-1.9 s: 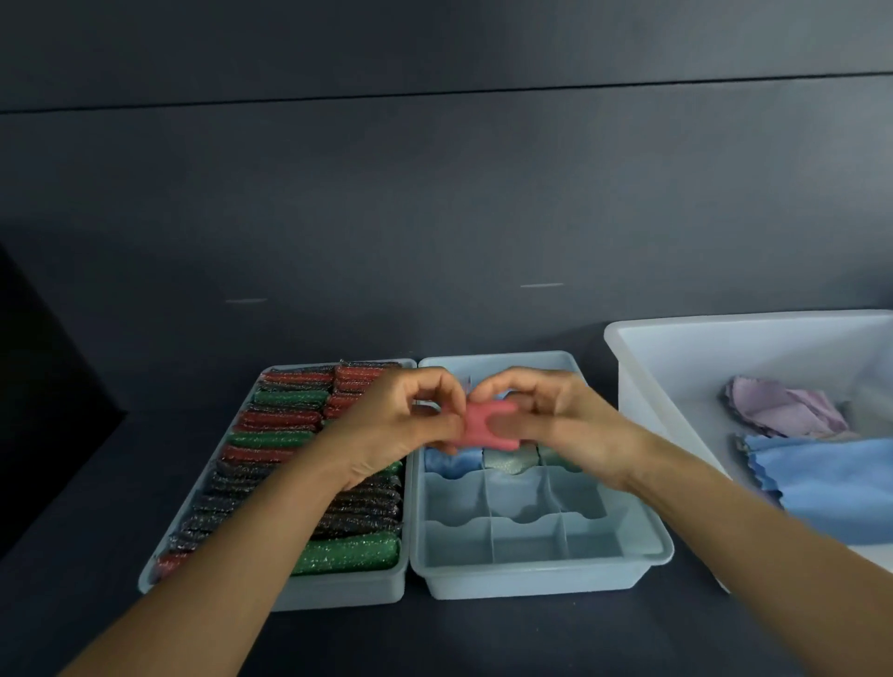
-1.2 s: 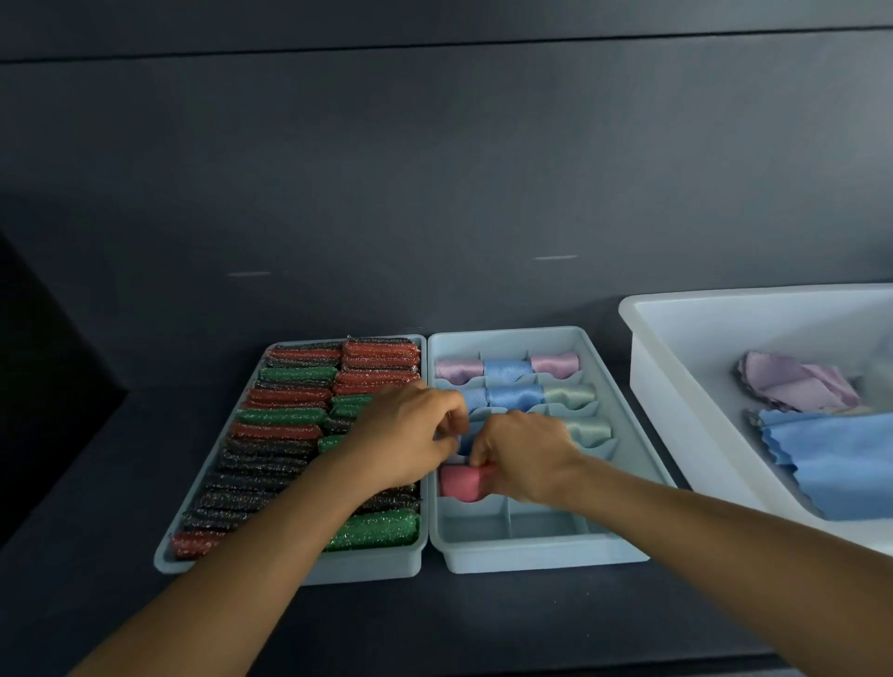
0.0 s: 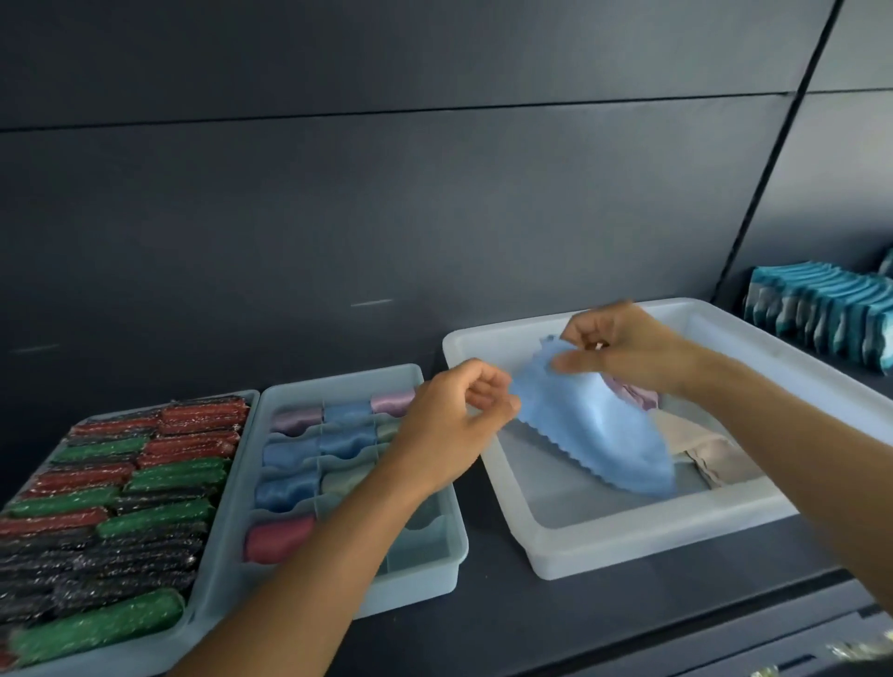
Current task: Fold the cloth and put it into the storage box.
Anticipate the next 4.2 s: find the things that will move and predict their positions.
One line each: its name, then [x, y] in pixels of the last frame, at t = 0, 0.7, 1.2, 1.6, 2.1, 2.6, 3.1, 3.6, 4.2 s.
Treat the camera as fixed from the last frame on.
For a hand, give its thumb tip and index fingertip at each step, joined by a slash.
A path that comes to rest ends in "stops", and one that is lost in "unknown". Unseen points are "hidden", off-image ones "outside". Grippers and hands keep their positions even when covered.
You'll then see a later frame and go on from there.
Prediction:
light blue cloth: [593, 419] [458, 357] [397, 338] [372, 356] [313, 310] [361, 314] [347, 357] [366, 382] [342, 375]
left hand: [517, 399]/[513, 388] [416, 260]/[448, 269] [339, 230]/[363, 262] [324, 239]/[318, 257] [309, 213]/[316, 215] [396, 326]/[399, 342] [299, 285]/[361, 318] [356, 325]/[380, 338] [332, 333]/[347, 330]
right hand: [556, 370]/[576, 370] [531, 191]/[509, 214] [438, 242]/[429, 231] [381, 238]/[403, 254] [364, 271]/[314, 227] [337, 215]/[350, 196] [381, 370]/[353, 354] [389, 356]/[344, 340] [368, 340]/[339, 336]

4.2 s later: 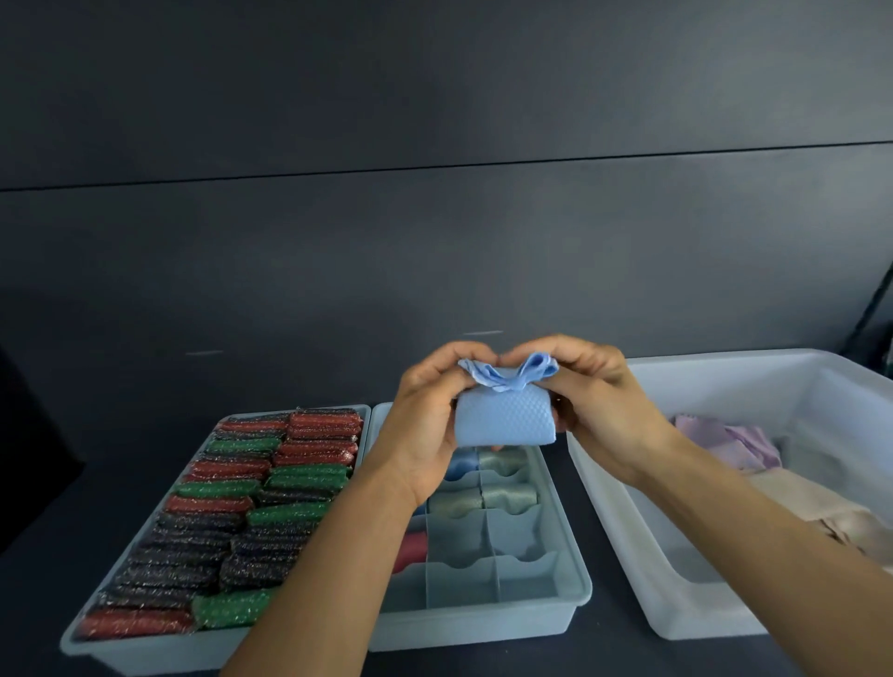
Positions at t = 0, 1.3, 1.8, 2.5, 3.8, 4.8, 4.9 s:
light blue cloth: [505, 405] [452, 524] [444, 546] [462, 545] stops
grey cloth: [700, 490] [700, 490] [700, 490] [714, 497] [543, 372] [535, 394] [517, 396]
left hand: [481, 363]/[502, 362] [436, 535]/[451, 511] [424, 506]/[439, 495] [569, 440]/[579, 439] [539, 262]/[546, 278] [529, 244]/[538, 222] [531, 237]/[520, 219]
right hand: [517, 373]/[499, 368] [462, 534]/[460, 520] [459, 533]/[458, 528] [690, 494]/[708, 464] [587, 296]/[577, 232] [529, 259]/[538, 238] [525, 268]/[509, 243]

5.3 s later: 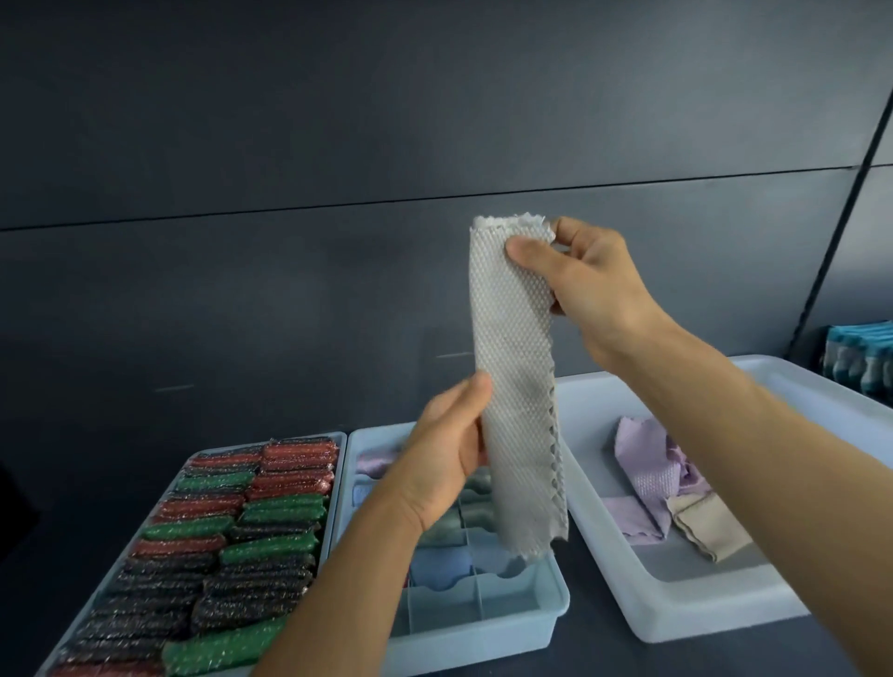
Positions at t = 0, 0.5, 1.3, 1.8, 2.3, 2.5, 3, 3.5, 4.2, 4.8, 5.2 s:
grey cloth: [516, 384] [522, 391] [470, 430] [500, 415] [496, 440] [495, 447] [483, 450] [490, 521] [506, 555] stops
lavender cloth: [645, 477] [645, 477] [645, 477] [645, 477] [645, 477] [645, 477] [645, 477] [645, 477] [645, 477] [628, 487] [592, 399]
left hand: [487, 364]/[526, 381] [506, 398]/[539, 430] [453, 384]/[483, 395] [419, 365]/[499, 396] [447, 388]/[485, 385] [485, 417]/[501, 421] [462, 442]/[479, 429] [480, 546]/[493, 514] [502, 548]/[504, 528] [526, 472]/[533, 464] [563, 352]/[550, 331]
right hand: [509, 242]/[512, 253] [534, 253]/[528, 262] [525, 474]/[476, 448] [496, 392]/[495, 399] [521, 412]/[502, 423] [530, 414]/[494, 420] [502, 439]/[489, 433] [510, 518]/[495, 483] [592, 443]/[583, 437] [611, 481]/[626, 483] [575, 329]/[592, 325]

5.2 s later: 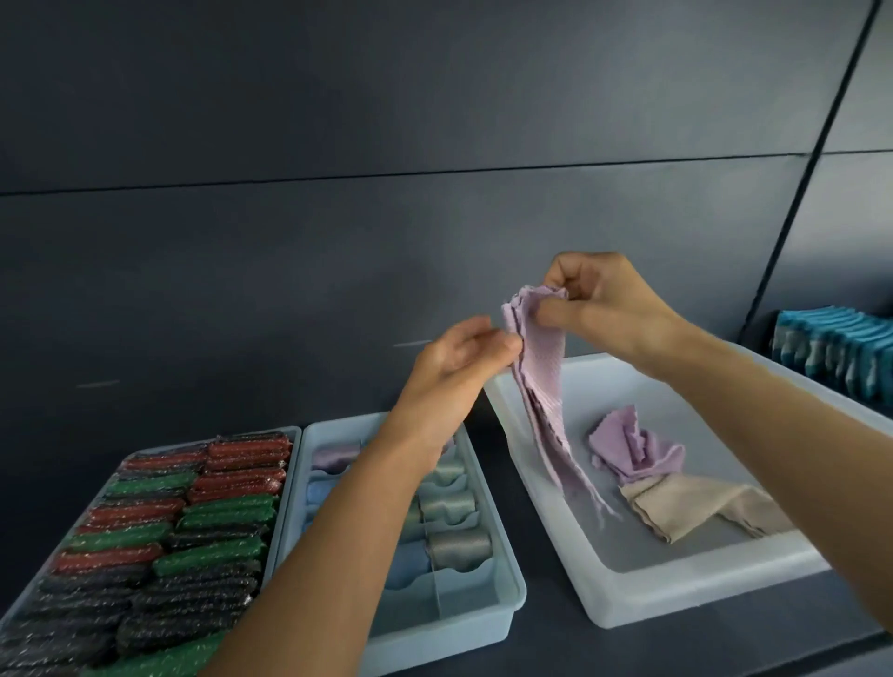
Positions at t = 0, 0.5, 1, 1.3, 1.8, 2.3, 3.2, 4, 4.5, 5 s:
lavender cloth: [541, 391] [511, 357] [431, 371] [389, 424] [417, 411] [412, 433] [351, 456] [281, 609] [271, 641] [309, 637]
left hand: [519, 338]/[508, 315] [498, 293]/[506, 297] [441, 372]/[484, 392] [370, 337]/[449, 381] [387, 364]/[435, 386] [417, 401]/[428, 392] [365, 445]/[378, 428] [317, 604]/[315, 568] [292, 557]/[308, 551] [391, 509]/[397, 506]
right hand: [533, 313]/[549, 309] [485, 253]/[495, 250] [451, 260]/[455, 253] [429, 450]/[416, 438] [441, 404]/[430, 394] [441, 404]/[422, 389] [408, 437]/[393, 419] [335, 613]/[333, 589] [319, 616]/[314, 606] [420, 485]/[415, 492]

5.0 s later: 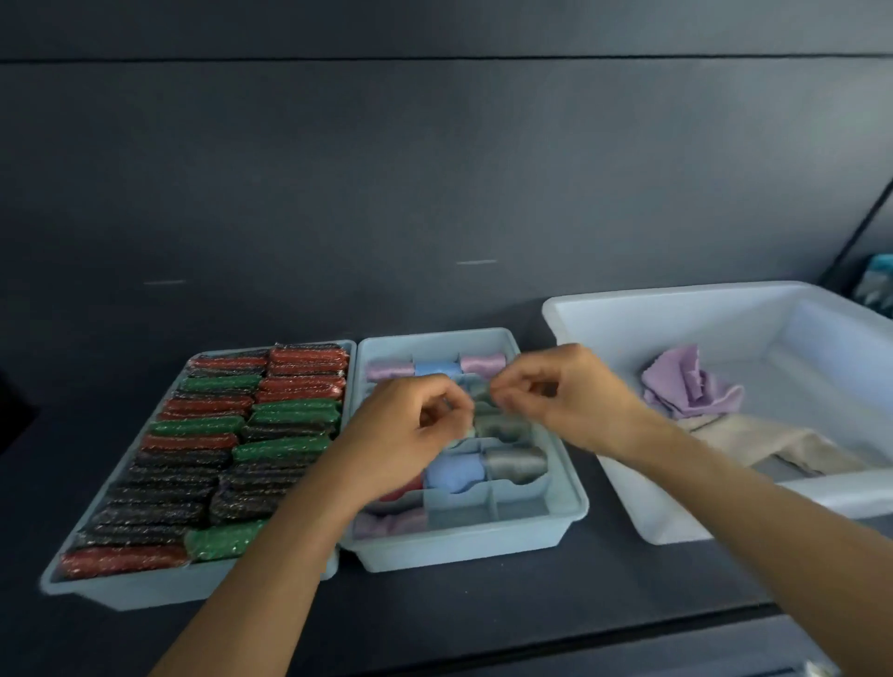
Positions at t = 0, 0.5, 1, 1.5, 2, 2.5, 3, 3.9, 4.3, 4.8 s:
light pink cloth: [688, 384] [687, 386] [682, 336] [627, 287] [596, 354] [562, 350] [537, 333] [587, 286] [532, 276] [534, 324]
left hand: [470, 417]/[475, 415] [589, 365]/[599, 363] [621, 322]/[603, 296] [586, 233]/[582, 205] [528, 218]/[572, 230] [506, 200]/[530, 243] [532, 170]/[535, 214] [496, 190]/[470, 195] [514, 190]/[525, 166] [492, 184]/[528, 204]
right hand: [499, 398]/[494, 403] [661, 394]/[670, 391] [694, 279]/[716, 285] [670, 179]/[652, 170] [540, 253]/[527, 211] [550, 190]/[587, 189] [532, 243]/[533, 171] [565, 121]/[584, 157] [567, 162]/[537, 163] [563, 222]/[543, 202]

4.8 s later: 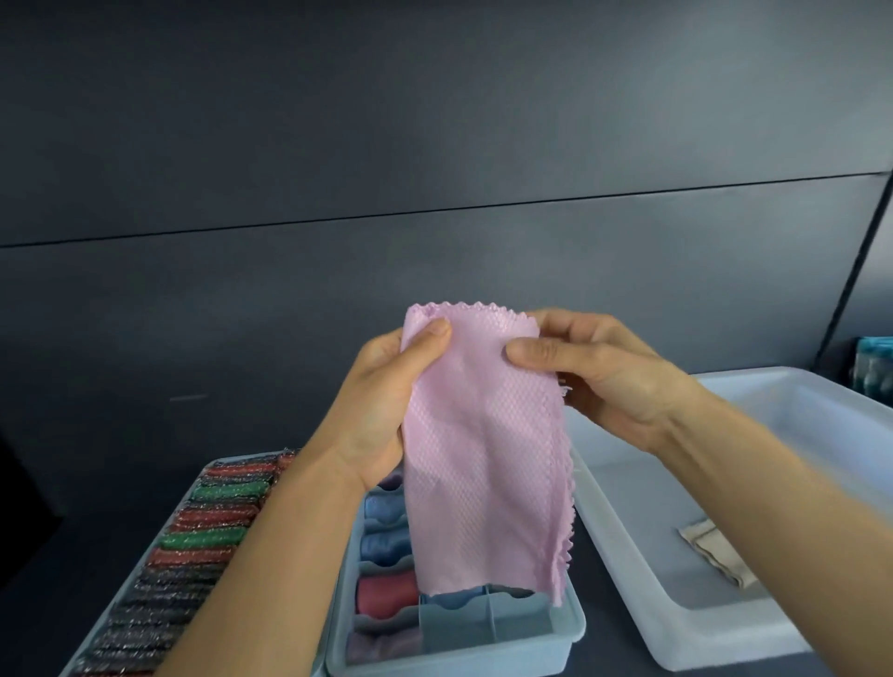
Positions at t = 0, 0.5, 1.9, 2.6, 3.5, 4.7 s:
light pink cloth: [486, 447] [463, 438] [462, 402] [487, 366] [470, 435] [454, 438]
left hand: [446, 325]/[478, 339] [434, 328]/[465, 341] [491, 333]/[468, 291] [498, 379]/[489, 416] [457, 392]/[475, 405] [451, 433]/[448, 418]
right hand: [500, 359]/[491, 336] [498, 366]/[501, 327] [494, 247]/[464, 306] [482, 293]/[475, 273] [498, 428]/[456, 424] [463, 429]/[453, 417]

